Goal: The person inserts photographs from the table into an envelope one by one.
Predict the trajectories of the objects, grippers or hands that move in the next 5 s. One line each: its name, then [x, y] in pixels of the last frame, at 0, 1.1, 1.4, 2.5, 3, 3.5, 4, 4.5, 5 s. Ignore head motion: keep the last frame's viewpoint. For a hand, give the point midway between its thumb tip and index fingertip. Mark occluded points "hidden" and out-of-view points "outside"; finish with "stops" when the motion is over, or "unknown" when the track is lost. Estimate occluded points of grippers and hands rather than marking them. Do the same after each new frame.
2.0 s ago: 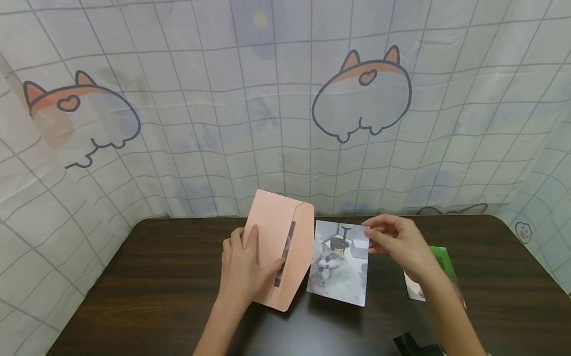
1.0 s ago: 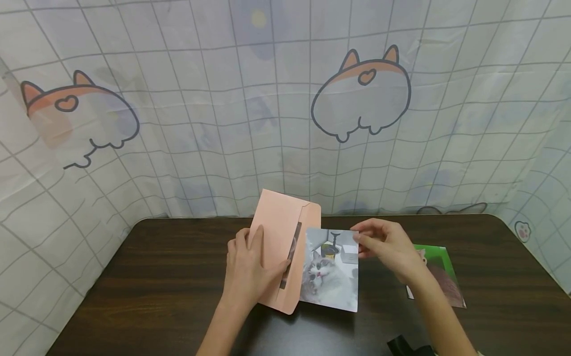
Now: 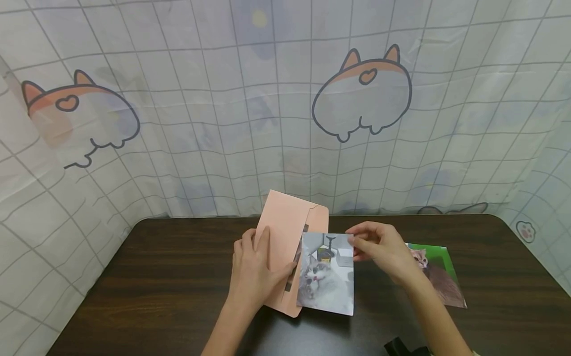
pink envelope: [290, 253] [290, 252] [290, 252] [292, 254] [293, 254] [293, 254] [297, 257] [300, 258] [302, 258]
photo of gray and white cat: [327, 273] [321, 277] [319, 277] [322, 263] [325, 258] [325, 257] [324, 259] stops
left hand: [280, 243] [280, 243] [281, 243] [283, 244] [283, 244] [284, 245] [287, 245] [291, 247] [292, 247]

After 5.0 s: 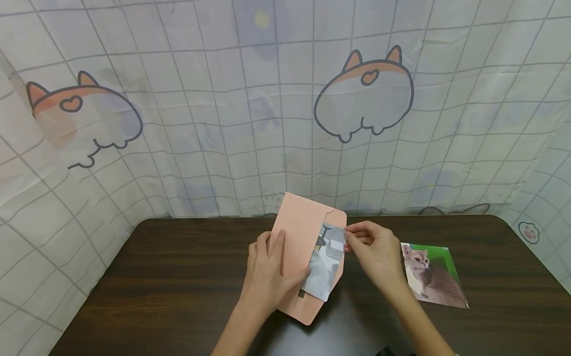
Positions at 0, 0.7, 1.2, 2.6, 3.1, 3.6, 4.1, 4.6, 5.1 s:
photo of gray and white cat: [324, 261] [322, 263] [323, 266] [322, 269] [319, 267] [317, 267] stops
right hand: [341, 230] [338, 233] [336, 234] [333, 233] [332, 231] [334, 231] [338, 226] [349, 218] [358, 216]

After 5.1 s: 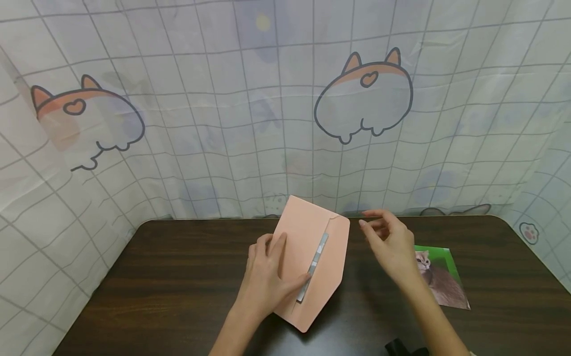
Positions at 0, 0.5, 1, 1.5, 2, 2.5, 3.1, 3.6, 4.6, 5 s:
right hand: [358, 217] [372, 213] [387, 212] [400, 214] [405, 217] [406, 223] [414, 231] [420, 233] [432, 240] [435, 249]

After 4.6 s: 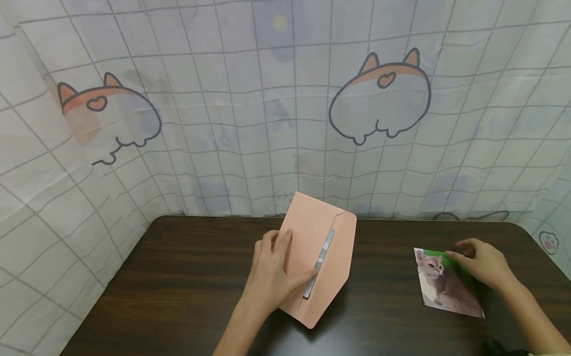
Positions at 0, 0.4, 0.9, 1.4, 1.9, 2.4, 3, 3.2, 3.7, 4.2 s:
cat photo with green background: [447, 283] [446, 283] [446, 283] [446, 284] [446, 284] [443, 286] [439, 286] [434, 285] [427, 281] [423, 279]

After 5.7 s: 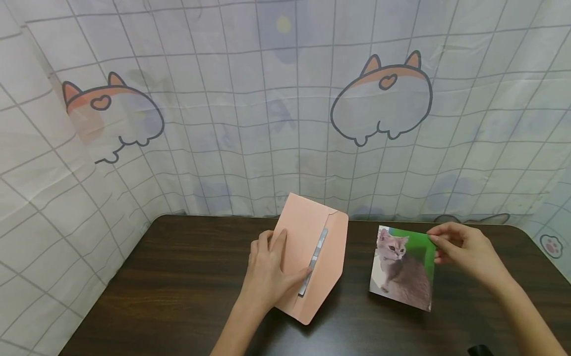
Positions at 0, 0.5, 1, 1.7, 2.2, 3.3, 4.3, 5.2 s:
cat photo with green background: [404, 267] [396, 266] [392, 266] [384, 268] [375, 269] [364, 268] [353, 271] [350, 276]
right hand: [422, 237] [415, 234] [410, 233] [403, 232] [394, 232] [384, 232] [374, 235] [368, 239]

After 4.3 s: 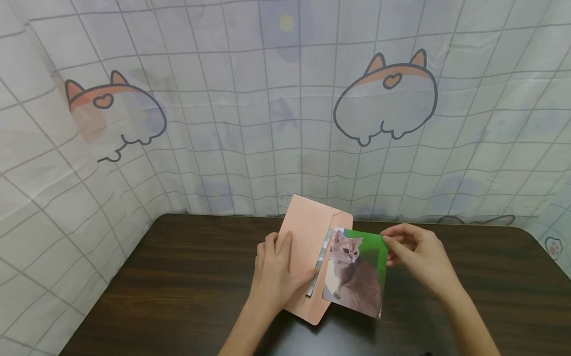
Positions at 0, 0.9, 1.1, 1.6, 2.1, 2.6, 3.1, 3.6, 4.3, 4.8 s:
pink envelope: [311, 259] [314, 260] [314, 260] [314, 260] [315, 261] [317, 261] [317, 261] [319, 262] stops
photo of gray and white cat: [319, 261] [321, 263] [322, 262] [322, 263] [322, 264] [333, 239] [335, 235] hidden hidden hidden
cat photo with green background: [355, 272] [352, 277] [351, 280] [349, 285] [350, 285] [345, 286] [341, 280] [341, 276] [341, 274] [338, 273]
right hand: [377, 237] [371, 240] [369, 242] [364, 245] [365, 246] [362, 247] [363, 245] [362, 243] [360, 241] [357, 242]

